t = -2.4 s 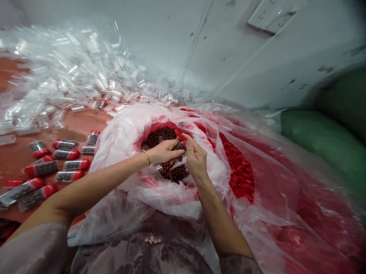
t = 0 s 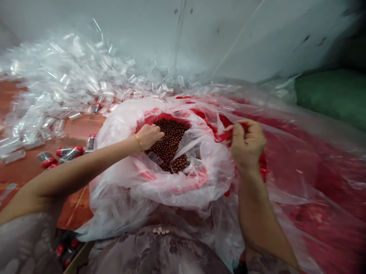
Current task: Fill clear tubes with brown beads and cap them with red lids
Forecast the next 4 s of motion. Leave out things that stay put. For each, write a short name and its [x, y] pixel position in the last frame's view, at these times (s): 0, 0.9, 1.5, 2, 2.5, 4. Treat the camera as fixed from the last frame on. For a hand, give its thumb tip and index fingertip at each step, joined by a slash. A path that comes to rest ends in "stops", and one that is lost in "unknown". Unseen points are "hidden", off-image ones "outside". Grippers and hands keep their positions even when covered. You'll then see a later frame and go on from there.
clear tube: hidden [179, 131] [181, 141] [178, 140] [176, 143] [62, 162]
red lid: hidden [194, 130] [188, 135] [186, 137] [182, 139] [77, 162]
left hand: [158, 138]/[159, 138] [184, 139]/[179, 130] [190, 153]/[187, 148] [188, 150]/[183, 143] [186, 149]/[180, 147] [78, 160]/[72, 155]

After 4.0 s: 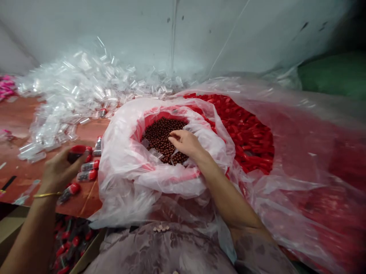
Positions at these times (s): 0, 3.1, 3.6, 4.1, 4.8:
clear plastic bag of red lids: [283, 152] hidden hidden [271, 145] [271, 145]
left hand: [88, 154]/[83, 151] [147, 152]/[147, 155] unknown

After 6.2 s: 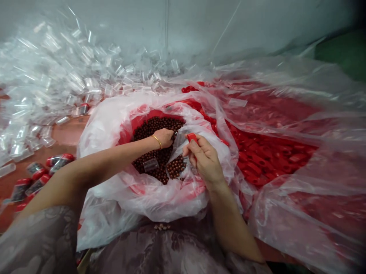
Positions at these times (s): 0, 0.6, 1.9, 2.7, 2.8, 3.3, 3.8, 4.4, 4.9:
clear tube: hidden [167, 146] [162, 154] [136, 148] hidden hidden hidden hidden hidden
red lid: [192, 138] [180, 135] [167, 153] [146, 145] hidden hidden hidden hidden hidden
clear tube: hidden hidden hidden hidden [133, 151] [133, 151] [149, 144] [167, 135] [170, 141]
red lid: hidden hidden hidden hidden hidden [262, 136] [192, 146] [196, 140] [182, 139]
left hand: [172, 140]/[172, 138] [170, 155]/[172, 149] [164, 164]/[161, 161] [155, 156]/[149, 152] unknown
right hand: [190, 140]/[185, 137] [181, 141]/[174, 130] [167, 148]/[161, 151] [229, 132]/[206, 125] [233, 139]/[226, 134] [250, 140]/[252, 139] [191, 136]/[185, 132] [198, 133]/[190, 133] [189, 122]/[187, 126]

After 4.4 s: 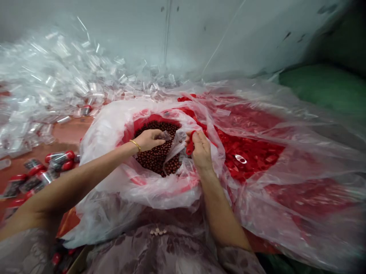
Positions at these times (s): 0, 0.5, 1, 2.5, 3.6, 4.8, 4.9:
clear tube: [166, 136] [170, 140] [166, 135] [172, 159] hidden hidden hidden
red lid: [192, 139] [181, 137] [175, 139] [179, 159] hidden hidden hidden
left hand: [167, 143]/[165, 142] [172, 147]/[176, 142] [169, 141]/[171, 137] [180, 168]/[170, 166] [60, 166]/[59, 155] [153, 147]/[151, 145] [155, 147]/[154, 146]
right hand: [194, 133]/[187, 134] [187, 123]/[185, 127] [179, 139]/[176, 136] [181, 124]/[162, 129] [234, 155]/[232, 154] [187, 143]/[186, 134] [187, 143]/[185, 134]

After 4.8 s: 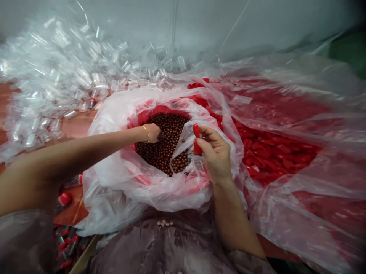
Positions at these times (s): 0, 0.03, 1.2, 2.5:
clear tube: hidden hidden [169, 134] [173, 142]
red lid: [197, 131] [197, 130] [196, 130] [168, 131]
left hand: [159, 141]/[157, 140] [162, 142]/[160, 140] [176, 141]/[174, 138] [177, 148]/[178, 142]
right hand: [197, 139]/[196, 128] [196, 139]/[195, 128] [199, 135]/[196, 129] [181, 138]/[166, 124]

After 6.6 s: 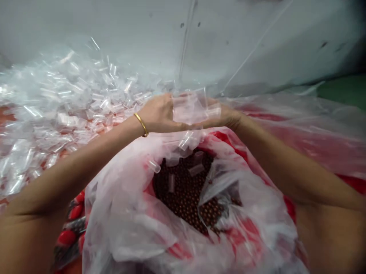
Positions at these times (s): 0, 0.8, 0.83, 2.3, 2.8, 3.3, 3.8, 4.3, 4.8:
handful of clear tubes: [193, 108] [188, 171] stops
clear tube: hidden hidden hidden hidden [202, 183] [224, 203] [220, 207] [221, 209] [215, 211]
red lid: hidden hidden hidden hidden [319, 191] [327, 213] [233, 192] [230, 199] [225, 207]
right hand: [189, 128]/[179, 104] [215, 214]/[219, 205] [217, 214]/[222, 207] [300, 206]/[283, 194] [313, 196]/[301, 189] [340, 229]/[304, 197] [236, 205]/[220, 188] [242, 213]/[223, 186] [235, 225]/[218, 198]

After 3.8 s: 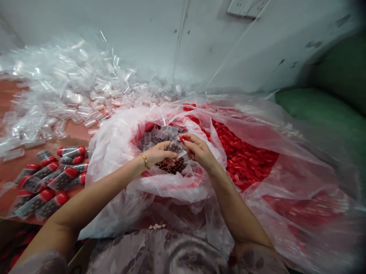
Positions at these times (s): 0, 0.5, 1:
red lid: [184, 139] [181, 142] [178, 148]
right hand: [183, 143]/[178, 139] [185, 148]/[179, 136] [181, 156]/[175, 143]

